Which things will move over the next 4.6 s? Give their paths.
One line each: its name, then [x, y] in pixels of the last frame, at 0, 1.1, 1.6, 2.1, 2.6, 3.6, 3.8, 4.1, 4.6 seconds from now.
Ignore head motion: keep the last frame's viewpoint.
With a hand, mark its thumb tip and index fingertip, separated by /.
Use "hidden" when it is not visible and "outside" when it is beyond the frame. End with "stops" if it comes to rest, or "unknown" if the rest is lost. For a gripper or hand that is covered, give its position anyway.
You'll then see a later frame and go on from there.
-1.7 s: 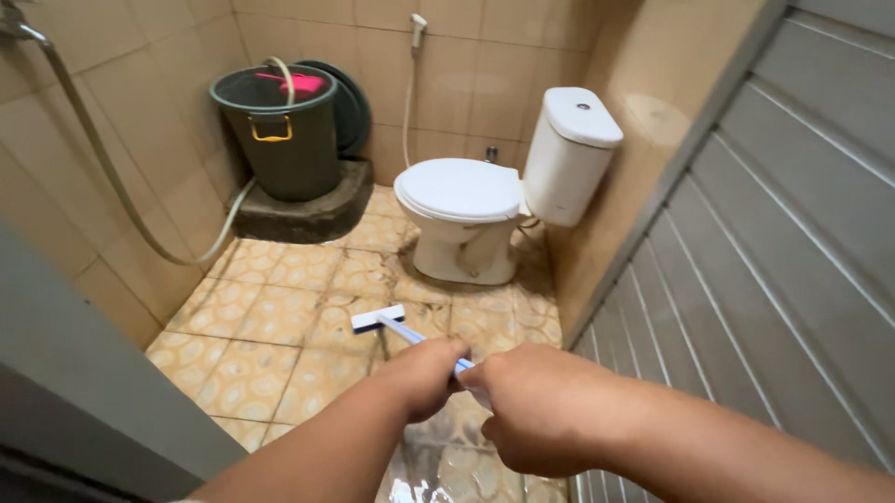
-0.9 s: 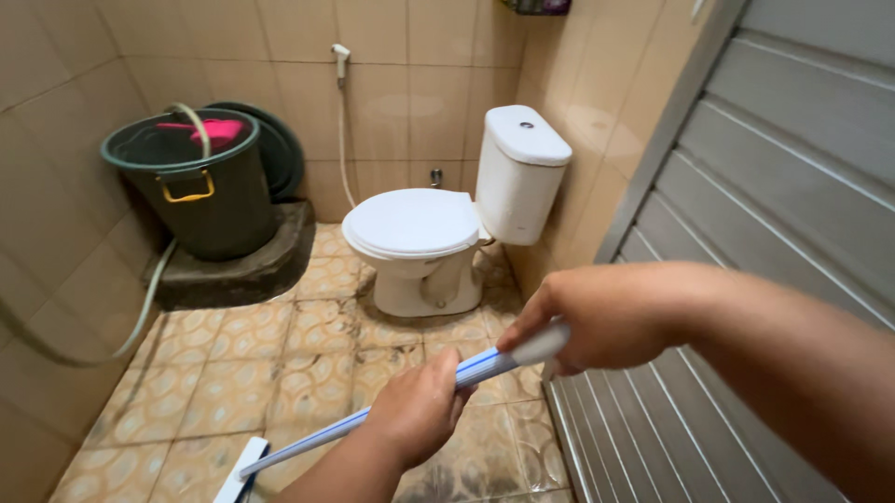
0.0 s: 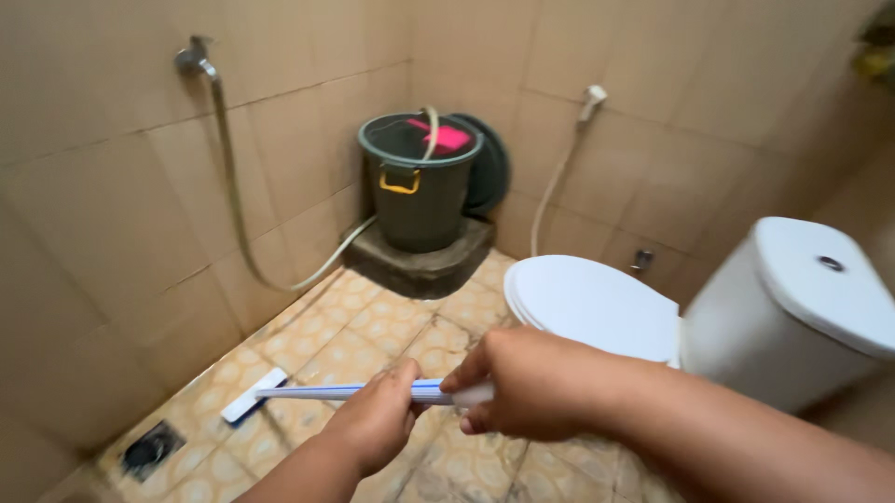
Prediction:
blue and white long-handled scrub brush: [336, 393] [486, 253] [408, 237] [476, 209] [496, 201] [343, 257] [357, 255] [423, 226] [522, 184]
left hand: [425, 402]/[415, 393] [547, 258]/[543, 251] [455, 252]/[453, 243] [525, 210]/[520, 204] [550, 193]/[545, 188] [392, 245]/[389, 243] [403, 247]/[400, 244] [468, 214]/[463, 211] [565, 186]/[566, 180]
right hand: [462, 434]/[452, 394] [605, 223]/[608, 209] [493, 194]/[498, 194] [565, 133]/[570, 137] [585, 112]/[592, 120] [409, 169]/[418, 181] [420, 161]/[432, 177] [494, 117]/[504, 133] [611, 87]/[615, 103]

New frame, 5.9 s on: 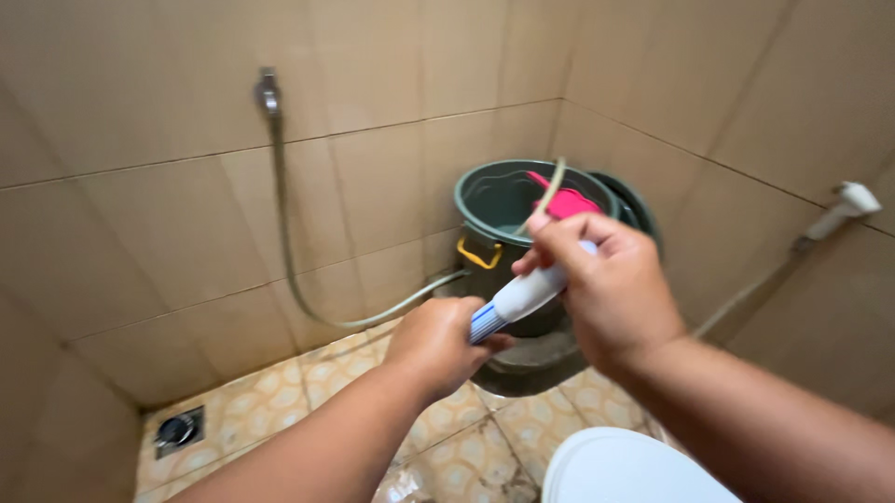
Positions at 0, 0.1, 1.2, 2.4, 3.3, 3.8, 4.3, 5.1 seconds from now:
blue and white long-handled scrub brush: [478, 324] [520, 318] [424, 329] [538, 384] [501, 190] [490, 157] [451, 207] [429, 259]
left hand: [512, 346]/[486, 335] [553, 341]/[528, 324] [436, 351]/[425, 338] [523, 403]/[525, 387] [441, 216]/[439, 197] [478, 182]/[450, 174] [429, 230]/[423, 220] [353, 295]/[342, 287]
right hand: [545, 219]/[546, 251] [599, 193]/[602, 226] [455, 297]/[479, 291] [754, 358]/[737, 328] [768, 182]/[782, 140] [785, 123]/[803, 108] [499, 211]/[519, 208] [529, 249]/[528, 243]

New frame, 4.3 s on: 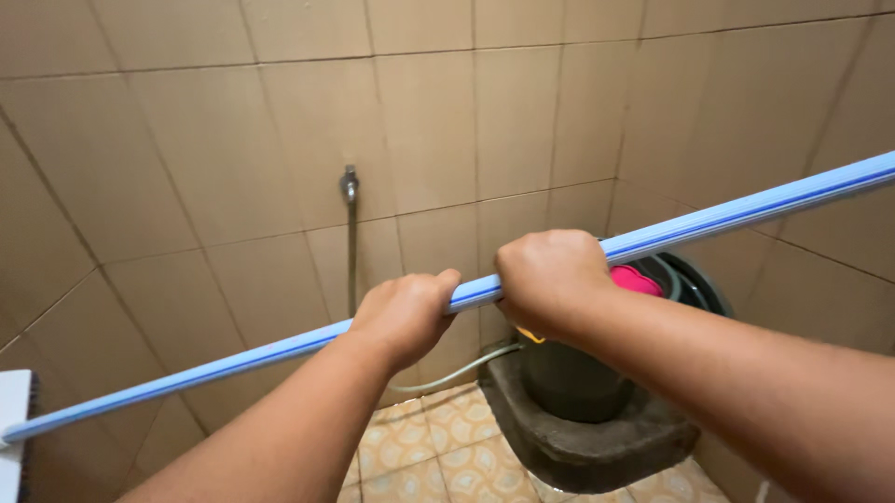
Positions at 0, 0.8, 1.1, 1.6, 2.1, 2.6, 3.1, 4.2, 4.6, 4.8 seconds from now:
blue and white long-handled scrub brush: [468, 292] [452, 336] [436, 345] [361, 369] [295, 411] [276, 393] [315, 379] [424, 446] [421, 404] [443, 398]
left hand: [449, 311]/[445, 303] [384, 365]/[376, 357] [378, 366]/[376, 357] [306, 395]/[295, 387] [258, 438]/[252, 422] [236, 429]/[229, 414] [259, 410]/[245, 402] [461, 346]/[473, 320] [403, 448]/[406, 412] [396, 406]/[401, 411]
right hand: [510, 297]/[529, 295] [545, 331]/[546, 325] [515, 343]/[516, 342] [462, 371]/[477, 360] [387, 411]/[400, 408] [374, 384]/[388, 382] [393, 379]/[410, 374] [462, 443]/[450, 421] [460, 404]/[460, 396] [513, 429]/[507, 403]

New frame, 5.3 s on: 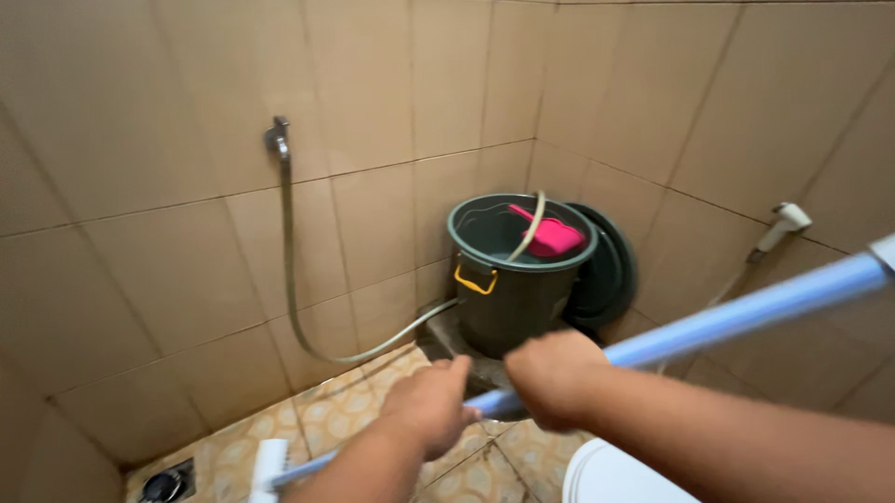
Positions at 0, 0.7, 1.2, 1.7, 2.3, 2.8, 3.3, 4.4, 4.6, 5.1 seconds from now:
blue and white long-handled scrub brush: [485, 404] [439, 484] [424, 472] outside outside outside outside outside outside hidden
left hand: [468, 421]/[454, 382] [403, 469]/[416, 438] [400, 472]/[422, 410] outside/[495, 495] outside/[489, 489] outside/[431, 493] outside outside outside unknown
right hand: [556, 408]/[547, 402] [562, 470]/[531, 460] [497, 463]/[487, 440] outside/[533, 492] outside outside outside unknown

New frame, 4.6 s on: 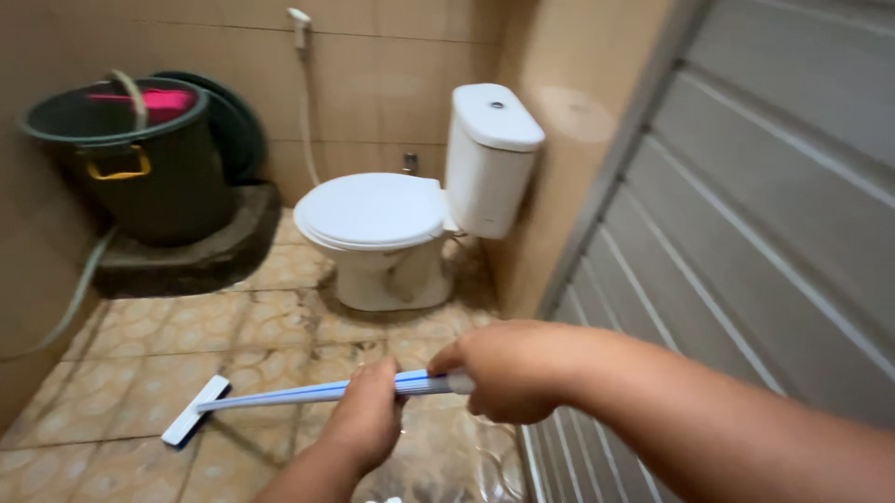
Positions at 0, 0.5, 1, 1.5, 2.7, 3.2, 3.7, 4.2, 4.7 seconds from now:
blue and white long-handled scrub brush: [305, 394] [345, 454] [243, 501] outside outside outside outside outside outside
left hand: [404, 390]/[397, 384] [443, 502]/[434, 480] outside outside outside outside outside outside outside
right hand: [480, 413]/[438, 378] outside outside outside outside outside outside outside outside

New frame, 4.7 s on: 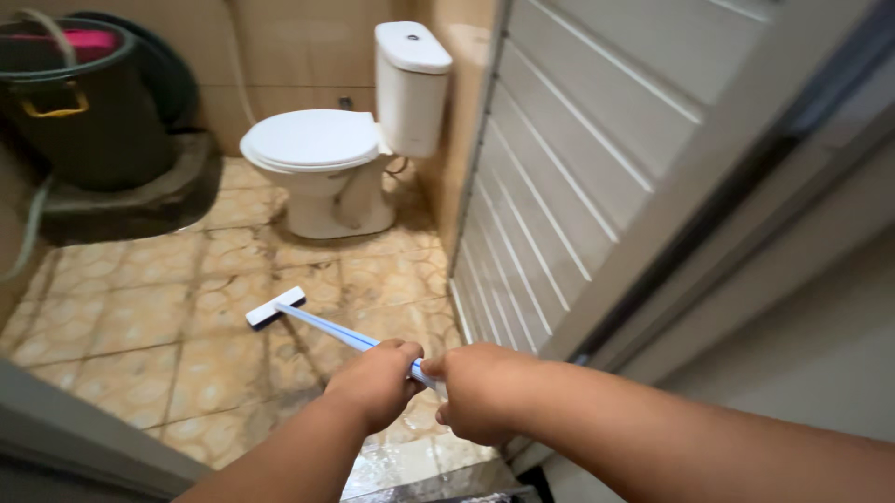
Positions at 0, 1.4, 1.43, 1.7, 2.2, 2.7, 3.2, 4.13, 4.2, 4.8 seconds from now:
blue and white long-handled scrub brush: [347, 335] [150, 247] [149, 247] [142, 228] [329, 100] [298, 157] [315, 101] [286, 166] [290, 164] [317, 137]
left hand: [423, 384]/[417, 371] [259, 213]/[260, 209] [257, 214]/[259, 210] [246, 197]/[246, 187] [349, 127]/[342, 114] [378, 152]/[367, 145] [357, 133]/[352, 131] [371, 179]/[372, 170] [374, 179]/[376, 170] [392, 148]/[395, 143]
right hand: [448, 421]/[425, 369] [257, 178]/[256, 161] [256, 179]/[256, 163] [187, 84]/[196, 100] outside/[316, 11] [338, 31]/[356, 70] outside/[289, 11] [322, 57]/[336, 96] [326, 57]/[341, 96] [340, 50]/[357, 82]

